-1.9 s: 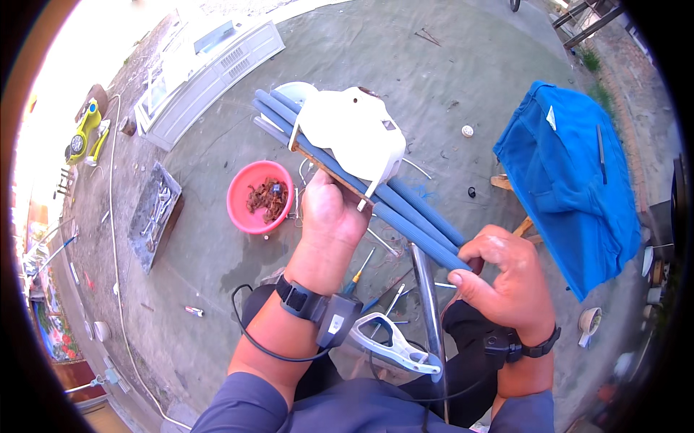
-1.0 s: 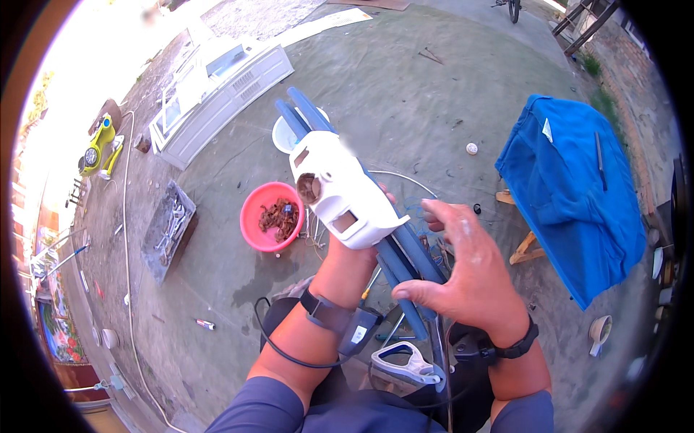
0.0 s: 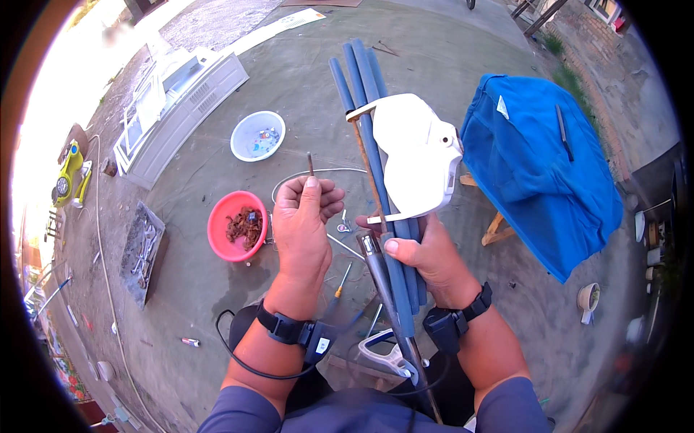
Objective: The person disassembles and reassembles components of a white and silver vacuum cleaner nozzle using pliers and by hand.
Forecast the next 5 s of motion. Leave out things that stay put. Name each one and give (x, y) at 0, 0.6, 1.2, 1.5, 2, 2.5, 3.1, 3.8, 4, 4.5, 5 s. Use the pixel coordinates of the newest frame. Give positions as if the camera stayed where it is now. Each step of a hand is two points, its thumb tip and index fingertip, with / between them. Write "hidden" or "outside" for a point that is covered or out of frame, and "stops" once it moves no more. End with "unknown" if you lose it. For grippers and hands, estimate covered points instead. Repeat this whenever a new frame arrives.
white mop head with blue rollers: (406, 162) (390, 177) (371, 191) (366, 194) (363, 198) (368, 198) (366, 200) (358, 205) stops
rusty metal pin: (310, 166) (365, 179) (362, 193) (354, 199) (357, 199) (369, 196) (369, 198) (356, 205) (353, 206) (348, 211) (349, 212)
left hand: (309, 179)/(314, 180) (348, 194)/(342, 184) (348, 205)/(344, 200) (335, 201)/(341, 201) (342, 205)/(341, 199) (351, 203)/(348, 204) (353, 203)/(347, 213) (337, 207)/(337, 207) (337, 210)/(337, 209) (337, 218)/(336, 214) (340, 221)/(334, 216)
right hand: (387, 241)/(387, 196) (381, 253)/(399, 204) (372, 251)/(390, 190) (366, 256)/(385, 194) (360, 259)/(377, 204) (356, 265)/(374, 224) (354, 268)/(369, 229) (352, 275)/(365, 223) (354, 275)/(367, 221) (365, 265)/(377, 208) (368, 267)/(374, 213)

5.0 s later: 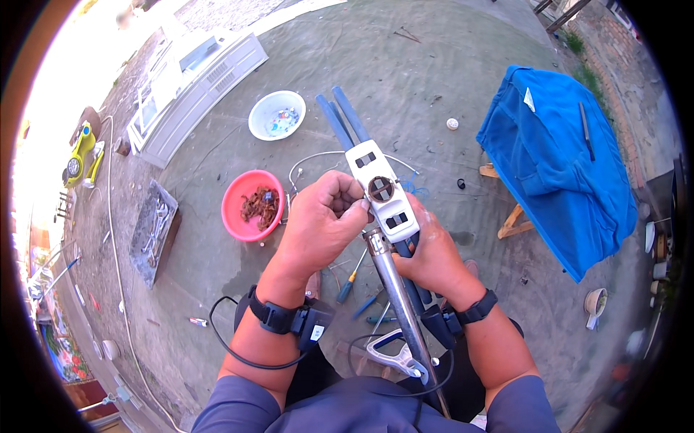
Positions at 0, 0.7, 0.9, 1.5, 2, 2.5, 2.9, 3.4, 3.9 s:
white mop head with blue rollers: (382, 193) (388, 188) (390, 189) (435, 174) (469, 181) (496, 195) (513, 208) (521, 217) (529, 221)
rusty metal pin: (375, 193) (363, 193) (365, 192) (354, 195) (357, 208) hidden hidden hidden hidden
left hand: (365, 202)/(360, 197) (342, 198)/(351, 199) (342, 195)/(353, 199) (336, 201)/(331, 204) (345, 213)/(334, 214) (362, 267)/(354, 259) (363, 285)/(363, 279) (391, 300)/(392, 296) (388, 310)/(387, 301)
right hand: (389, 252)/(398, 196) (388, 253)/(407, 193) (392, 252)/(409, 194) (426, 241)/(443, 201) (454, 239)/(466, 207) (478, 249)/(487, 222) (492, 264)/(500, 243) (502, 266)/(504, 258) (503, 276)/(502, 268)

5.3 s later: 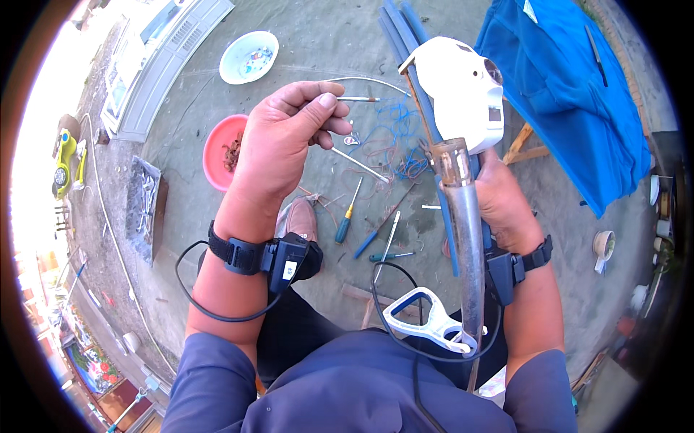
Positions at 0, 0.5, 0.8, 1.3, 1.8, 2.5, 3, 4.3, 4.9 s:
white mop head with blue rollers: (455, 97) (450, 96) (455, 94) (467, 95) (470, 120) (431, 118) (442, 134) (409, 151) (409, 151)
silver pole with white lever handle: (471, 271) (471, 271) (471, 271) (471, 271) (471, 271) (453, 273) (419, 266) (423, 246) (427, 234)
silver metal pin: (356, 100) (390, 109) (380, 111) (389, 124) (427, 163) (460, 203) (420, 198) (389, 188) hidden
left hand: (327, 95)/(338, 89) (357, 113)/(369, 103) (333, 105)/(348, 102) (331, 111)/(343, 109) (415, 197)/(428, 186) (445, 232)/(448, 219) (403, 222)/(410, 218) (377, 174)/(383, 181) (408, 261)/(400, 247)
right hand: (438, 180)/(454, 134) (439, 180)/(446, 138) (443, 175)/(450, 131) (452, 170)/(458, 127) (447, 160)/(456, 126) (421, 166)/(431, 134) (430, 168)/(453, 139) (428, 265)/(428, 232) (435, 255)/(432, 223)

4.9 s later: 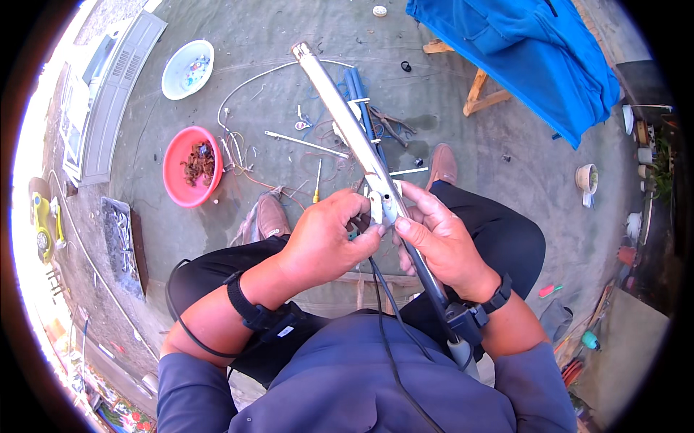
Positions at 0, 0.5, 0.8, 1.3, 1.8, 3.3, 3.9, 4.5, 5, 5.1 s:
silver pole with white lever handle: (388, 200) (382, 196) (383, 195) (387, 197) (384, 196) (372, 204) (372, 206) (374, 207) stops
silver metal pin: hidden hidden hidden (374, 204) (378, 199) (364, 210) (364, 215) (364, 220) stops
left hand: (376, 233)/(365, 220) (363, 227)/(355, 215) (362, 230)/(355, 215) (350, 216)/(361, 215) (354, 209)/(367, 208) (360, 215)/(359, 232) (359, 221)/(356, 236) (362, 225)/(359, 236) stops
right hand: (402, 221)/(394, 187) (388, 214)/(386, 191) (383, 210)/(386, 194) (389, 208)/(394, 197) (388, 211)/(395, 195) (400, 207)/(383, 196) (391, 220)/(380, 210) (387, 229)/(385, 208) (385, 235)/(383, 206) (385, 235)/(383, 206)

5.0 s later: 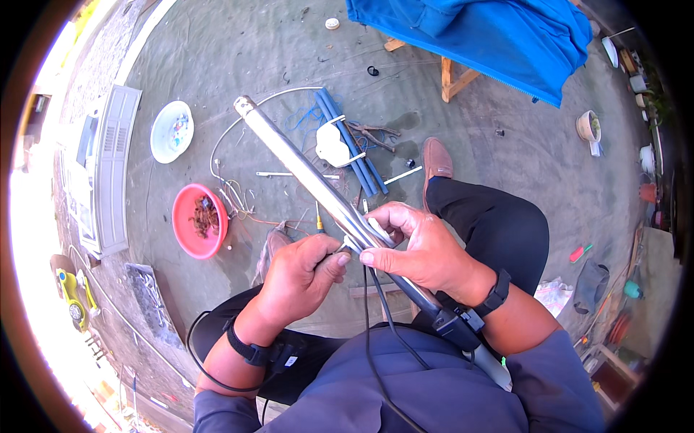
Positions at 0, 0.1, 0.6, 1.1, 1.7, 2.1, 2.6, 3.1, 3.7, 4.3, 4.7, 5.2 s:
silver pole with white lever handle: (361, 233) (361, 233) (362, 234) (360, 233) (358, 230) (358, 229) (358, 232) (362, 235) (365, 233) (370, 231) (369, 226) (429, 183)
left hand: (342, 256)/(341, 258) (342, 255)/(345, 259) (339, 253)/(349, 260) (343, 253)/(339, 260) (338, 252)/(333, 252) (338, 250)/(334, 245) (346, 253)/(343, 259) (354, 246)/(361, 229) (343, 246)/(346, 242) (347, 244)/(349, 239) (349, 242)/(351, 237) (353, 239)/(355, 231)
right hand: (363, 259)/(361, 229) (363, 259)/(360, 229) (376, 231)/(361, 221) (378, 224)/(361, 213) (365, 254)/(361, 200) (378, 234)/(361, 201) (380, 225)/(359, 205) (379, 230)/(353, 220) (384, 226)/(369, 218) (387, 224)/(371, 212) (384, 254)/(385, 215) (434, 209)/(426, 207)

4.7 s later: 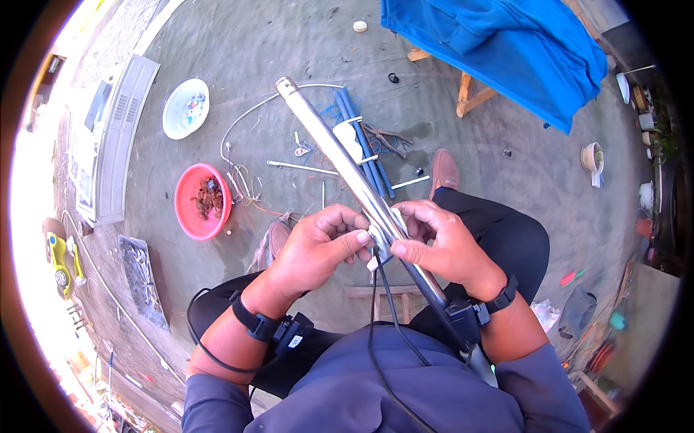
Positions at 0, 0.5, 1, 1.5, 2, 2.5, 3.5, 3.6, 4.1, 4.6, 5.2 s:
silver pole with white lever handle: (384, 222) (445, 188) (475, 163) (477, 154) (433, 205) (409, 218) (437, 183) stops
left hand: (364, 236)/(366, 231) (366, 234)/(367, 227) (380, 240)/(382, 210) (351, 265)/(365, 251) (347, 188)/(344, 164) (336, 172)/(331, 147) (288, 152)/(288, 146) (288, 152)/(289, 148) (266, 147)/(268, 145) (220, 142)/(227, 135) (209, 143)/(216, 137)
right hand: (395, 251)/(399, 214) (448, 213)/(439, 211) (477, 179)/(466, 181) (480, 174)/(468, 162) (448, 225)/(431, 221) (422, 233)/(409, 211) (447, 172)/(431, 190) (450, 172)/(434, 189) (444, 184)/(436, 191) (433, 192)/(433, 193) (430, 193)/(431, 193)

